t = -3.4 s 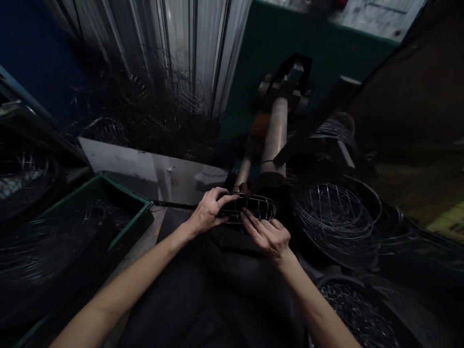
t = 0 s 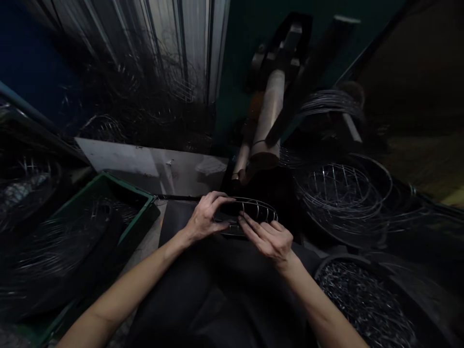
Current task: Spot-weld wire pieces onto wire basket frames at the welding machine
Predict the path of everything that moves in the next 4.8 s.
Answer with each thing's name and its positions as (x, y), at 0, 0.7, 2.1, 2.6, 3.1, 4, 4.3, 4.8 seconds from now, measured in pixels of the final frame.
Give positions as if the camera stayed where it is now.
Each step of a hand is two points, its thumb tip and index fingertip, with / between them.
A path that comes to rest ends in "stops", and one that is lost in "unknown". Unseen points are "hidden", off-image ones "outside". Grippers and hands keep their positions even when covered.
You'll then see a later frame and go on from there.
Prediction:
round wire basket frame: (246, 217) (246, 202) hidden (215, 222) (239, 223) (248, 213) (248, 211) (250, 201)
short bent wire piece: (242, 210) (244, 198) hidden hidden hidden hidden hidden hidden
short bent wire piece: hidden hidden hidden hidden (303, 255) (246, 209) (246, 206) (248, 197)
left hand: (228, 220)/(234, 201) (230, 208)/(235, 191) unknown
right hand: (248, 226)/(234, 218) (248, 213)/(241, 207) (336, 301)/(339, 293) (315, 276)/(317, 273) (311, 274)/(313, 253) (251, 222)/(239, 217) (251, 220)/(242, 217) (253, 212)/(244, 209)

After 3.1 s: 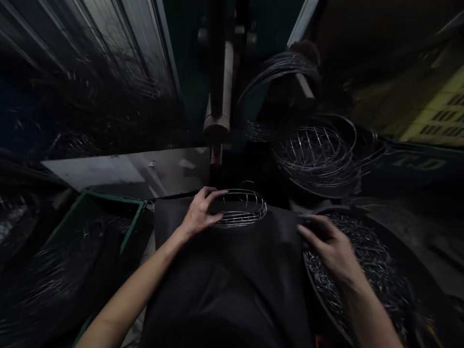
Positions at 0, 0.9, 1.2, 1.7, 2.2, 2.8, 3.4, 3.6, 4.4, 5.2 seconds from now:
round wire basket frame: (236, 208) (242, 197) (242, 194) (242, 185) (238, 181) (234, 178) (216, 207) (198, 239) (205, 251) (219, 156)
short bent wire piece: (299, 221) (239, 193) (239, 190) (239, 181) (235, 177) hidden hidden hidden hidden hidden
left hand: (221, 211)/(227, 192) (226, 206)/(230, 186) (226, 205)/(229, 185) (226, 197)/(229, 176) (224, 191)/(227, 171) (215, 194)/(203, 163) (193, 210)/(200, 195) (170, 249)/(180, 243) (192, 245)/(191, 226) (188, 158)/(197, 166)
right hand: (309, 236)/(308, 217) (247, 204)/(234, 202) (246, 202)/(237, 201) (247, 194)/(238, 193) (244, 191)/(232, 188) (281, 230)/(277, 216) (272, 229)/(267, 225) (271, 212)/(266, 208) (226, 213)/(225, 211) (255, 170)/(257, 163)

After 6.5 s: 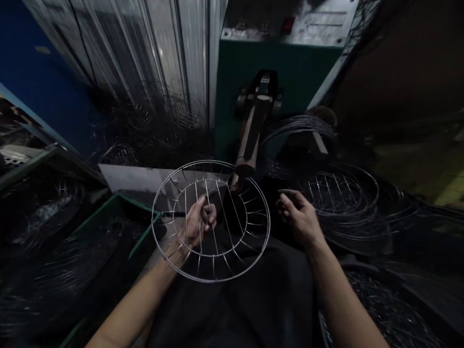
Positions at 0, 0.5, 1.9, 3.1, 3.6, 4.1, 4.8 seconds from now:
round wire basket frame: (211, 220) (219, 222) (221, 210) (210, 213) (218, 227) (214, 219) (213, 219)
left hand: (207, 195)/(220, 196) (212, 195)/(223, 189) (210, 191)/(218, 208) (206, 195)/(210, 208) (208, 207)/(215, 219) (204, 202)/(211, 212) (212, 202)/(214, 218)
right hand: (275, 199)/(272, 194) (251, 192)/(253, 191) (264, 197)/(265, 191) (265, 208)/(266, 201) (265, 203)/(261, 200) stops

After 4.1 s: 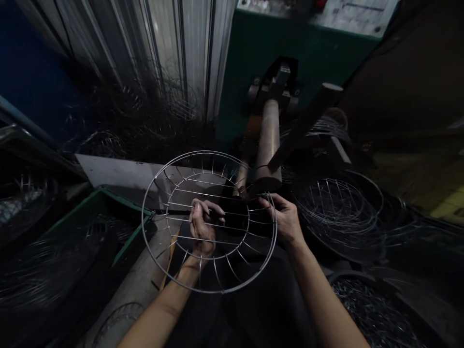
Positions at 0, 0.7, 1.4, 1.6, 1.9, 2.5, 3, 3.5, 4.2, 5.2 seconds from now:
round wire basket frame: (209, 220) (207, 220) (201, 223) (203, 224) (203, 232) (201, 232) (211, 234) (210, 237) (206, 234) (205, 225)
left hand: (199, 202)/(206, 213) (208, 204)/(209, 220) (205, 206)/(217, 207) unknown
right hand: (259, 200)/(257, 199) (260, 203)/(259, 200) (263, 227)/(266, 223) (263, 225)/(267, 222) (258, 211)/(260, 211) (259, 202)/(257, 196) (255, 200)/(253, 199) (265, 212)/(261, 206) (272, 220)/(267, 214) (257, 202)/(256, 199)

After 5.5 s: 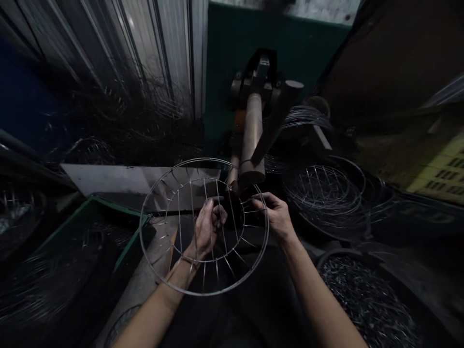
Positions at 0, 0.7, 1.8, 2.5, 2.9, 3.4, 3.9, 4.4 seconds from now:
round wire basket frame: (204, 224) (205, 220) (206, 229) (214, 229) (207, 225) (210, 223) (205, 221) (209, 220)
left hand: (214, 197)/(224, 198) (214, 193)/(221, 199) (215, 199)/(207, 197) (216, 198)/(208, 199) (208, 198)/(206, 200) (203, 198)/(201, 199) (202, 199)/(200, 199) (206, 199)/(205, 198)
right hand: (254, 203)/(253, 198) (257, 207)/(256, 200) (258, 201)/(258, 194) (257, 199)/(257, 197) (256, 199)/(255, 196) (249, 185)/(248, 182) (248, 187)/(247, 184) (253, 191)/(252, 187)

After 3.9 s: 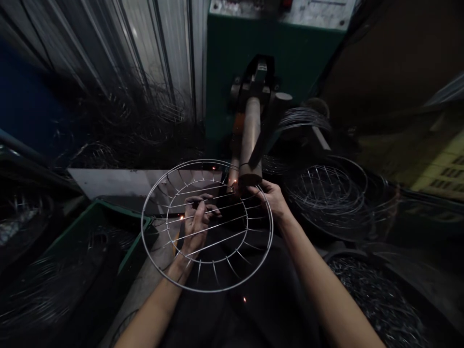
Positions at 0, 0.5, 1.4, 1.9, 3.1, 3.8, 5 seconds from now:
left hand: (205, 202)/(202, 201) (208, 201)/(207, 200) (205, 200)/(203, 199) (205, 201)/(203, 199) (205, 207)/(201, 202) (207, 200)/(216, 199) (207, 193)/(217, 193)
right hand: (250, 189)/(248, 186) (255, 192)/(254, 189) (252, 195)/(252, 189) (264, 203)/(263, 198) (257, 196)/(254, 191) (250, 193)/(254, 190) (247, 189)/(249, 189)

